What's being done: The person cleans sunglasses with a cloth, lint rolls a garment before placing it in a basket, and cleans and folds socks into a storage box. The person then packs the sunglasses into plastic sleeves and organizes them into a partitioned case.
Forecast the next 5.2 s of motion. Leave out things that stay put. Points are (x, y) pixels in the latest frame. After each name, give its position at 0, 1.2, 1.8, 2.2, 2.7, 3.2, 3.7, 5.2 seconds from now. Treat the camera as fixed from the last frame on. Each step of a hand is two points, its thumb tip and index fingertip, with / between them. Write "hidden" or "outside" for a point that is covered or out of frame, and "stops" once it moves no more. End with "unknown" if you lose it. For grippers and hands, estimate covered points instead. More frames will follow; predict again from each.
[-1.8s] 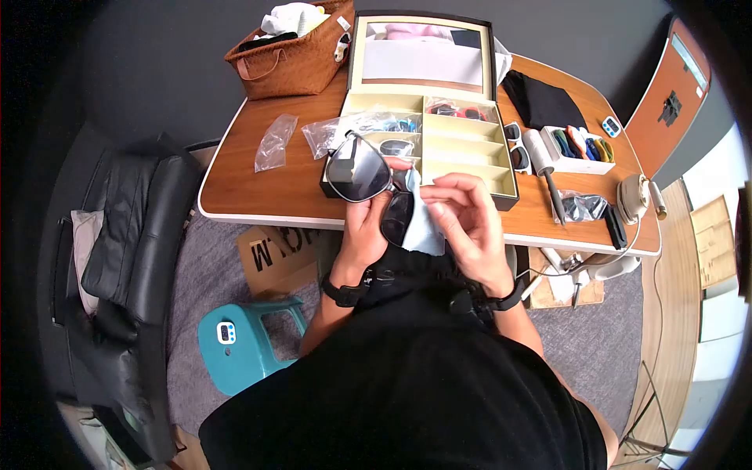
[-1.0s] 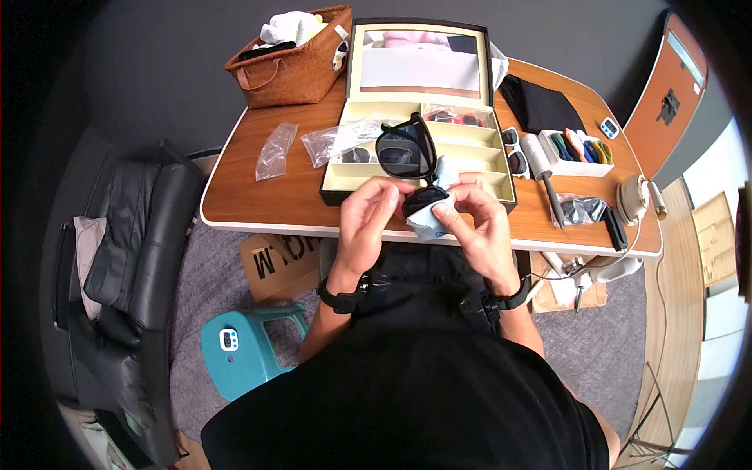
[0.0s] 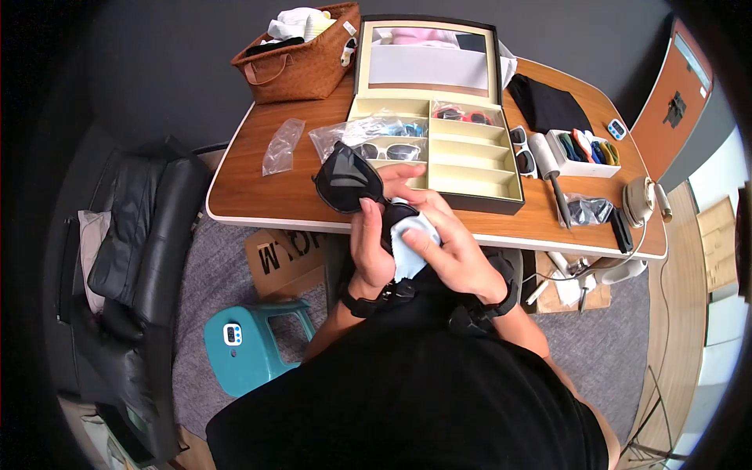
black sunglasses: (369, 197) (393, 185) (405, 197) (420, 161) (426, 216) (413, 206) (415, 207) (423, 188)
light blue cleaning cloth: (411, 240) (423, 199) (514, 158) (391, 184) (430, 179) (428, 181) (436, 180) (446, 206)
left hand: (356, 200)/(414, 197) (405, 191)/(425, 166) (389, 186)/(428, 220) (374, 188)/(411, 160) (403, 193)/(433, 235) (385, 185)/(430, 221) (393, 188)/(433, 222) (432, 205)/(413, 186)
right hand: (407, 235)/(395, 215) (419, 208)/(414, 193) (513, 158)/(495, 146) (389, 228)/(373, 189) (436, 179)/(434, 151) (428, 186)/(420, 180) (426, 192)/(416, 200) (426, 209)/(422, 184)

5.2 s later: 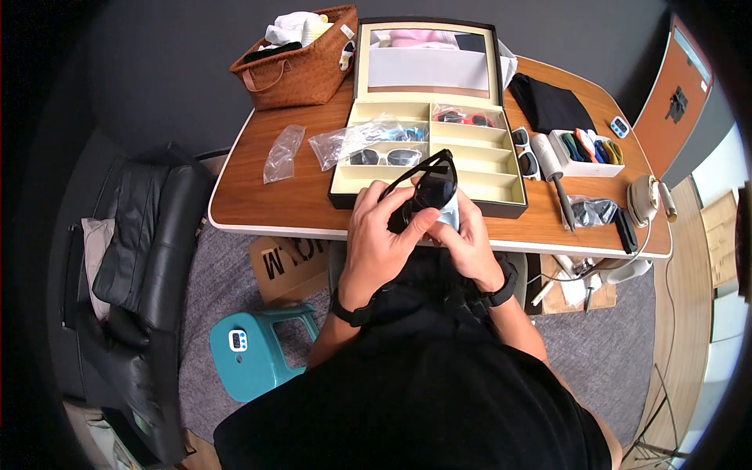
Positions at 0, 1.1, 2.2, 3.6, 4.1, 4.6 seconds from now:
black sunglasses: (424, 195) (437, 200) (434, 199) (429, 206) (430, 208) (430, 213)
light blue cleaning cloth: (448, 214) (454, 222) (451, 190) (446, 198) (446, 202) (445, 219)
left hand: (433, 213)/(414, 194) (434, 222)/(426, 199) (429, 220)/(429, 211) (439, 221)/(435, 209) (440, 227)/(440, 229) (442, 230)/(445, 243)
right hand: (427, 217)/(422, 192) (465, 189)/(432, 193) (439, 194)/(437, 192) (432, 201)/(429, 195) (433, 199)/(432, 207) (449, 191)/(427, 210)

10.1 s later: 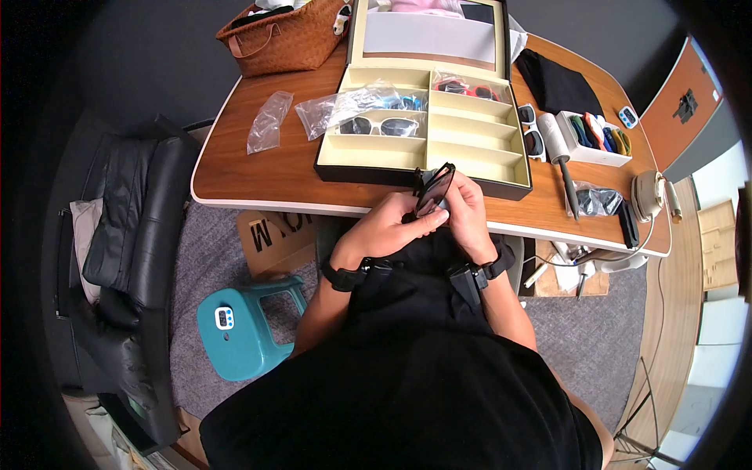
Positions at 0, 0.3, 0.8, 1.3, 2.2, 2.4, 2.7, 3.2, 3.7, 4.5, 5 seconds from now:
black sunglasses: (431, 196) (429, 196) (426, 195) (381, 175) (415, 195) (419, 186) (429, 205) (422, 188) (399, 172) (373, 162) (328, 142)
light blue cleaning cloth: (441, 204) (441, 204) (440, 204) (430, 183) (437, 188) (431, 190) (453, 183) (458, 174) (449, 176) (482, 155) (359, 188)
right hand: (443, 175)/(428, 189) (443, 175)/(428, 190) (442, 174)/(429, 193) (434, 180)/(430, 184) (429, 190)/(429, 189) (425, 191)/(432, 194) (459, 166)/(446, 194) (459, 172)/(438, 189) (425, 184)/(423, 193) (467, 146)/(453, 130) (370, 210)/(353, 174)

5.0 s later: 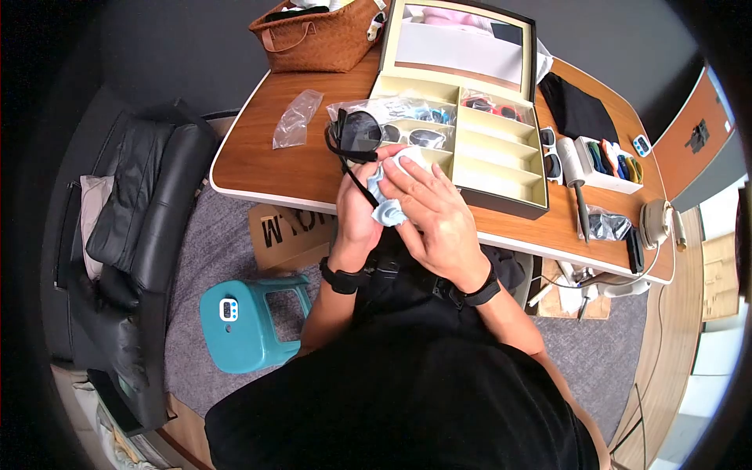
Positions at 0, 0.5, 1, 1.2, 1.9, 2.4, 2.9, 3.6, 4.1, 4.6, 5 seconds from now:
black sunglasses: (362, 146) (400, 162) (407, 177) (406, 180) (450, 170) (453, 198) (429, 170) (440, 175) (455, 191) (450, 191) (452, 208)
light blue cleaning cloth: (391, 194) (432, 174) (415, 197) (411, 203) (450, 183) (496, 155) (465, 163) (460, 173) (473, 176) (469, 179) (480, 190)
left hand: (369, 158)/(399, 147) (399, 169)/(425, 152) (425, 218)/(432, 184) (427, 220)/(444, 167) (435, 194)/(434, 173) (439, 220)/(441, 221) (428, 185)/(438, 182) (434, 200)/(438, 193) (446, 210)/(446, 204) (439, 212)/(440, 205) (439, 228)/(449, 222)
right hand: (399, 216)/(387, 180) (436, 188)/(426, 181) (416, 209)/(417, 186) (419, 210)/(417, 191) (439, 189)/(447, 187) (495, 165)/(475, 157) (480, 176)/(455, 173) (465, 180)/(489, 154) (471, 178)/(456, 178) (464, 179)/(455, 172) (475, 188)/(463, 204)

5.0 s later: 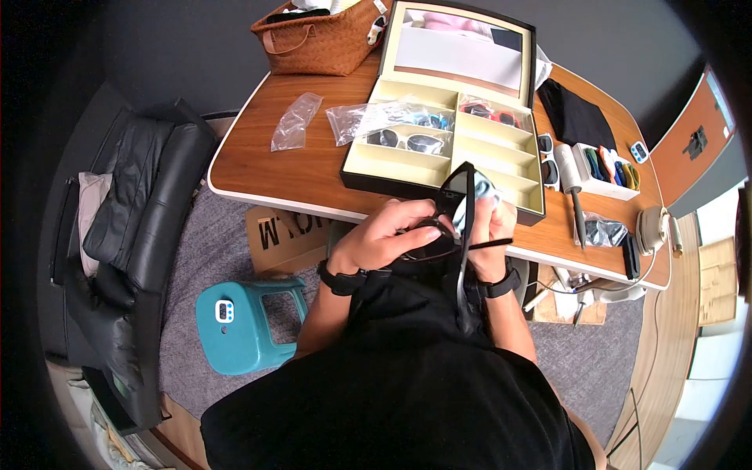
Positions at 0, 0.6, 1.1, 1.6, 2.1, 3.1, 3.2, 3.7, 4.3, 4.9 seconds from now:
black sunglasses: (449, 214) (430, 210) (426, 201) (446, 199) (428, 181) (403, 182) (396, 191) (345, 158) (433, 195) (452, 218)
light blue cleaning cloth: (477, 196) (451, 201) (483, 202) (465, 199) (451, 194) (508, 197) (485, 187) (534, 202) (562, 215) (562, 215)
left hand: (435, 233)/(446, 228) (414, 223)/(436, 223) (407, 192)/(425, 225) (420, 184)/(442, 213) (409, 178)/(438, 210) (392, 176)/(416, 196) (405, 184)/(425, 187) (327, 150)/(357, 161) (417, 178)/(444, 201) (432, 221)/(459, 234)
right hand: (472, 194)/(460, 210) (453, 196)/(447, 203) (502, 189)/(462, 211) (469, 190)/(451, 190) (459, 185)/(440, 199) (511, 187)/(483, 177) (483, 188)/(462, 178) (516, 208)/(513, 208) (406, 251)/(478, 149) (475, 234)/(471, 166)

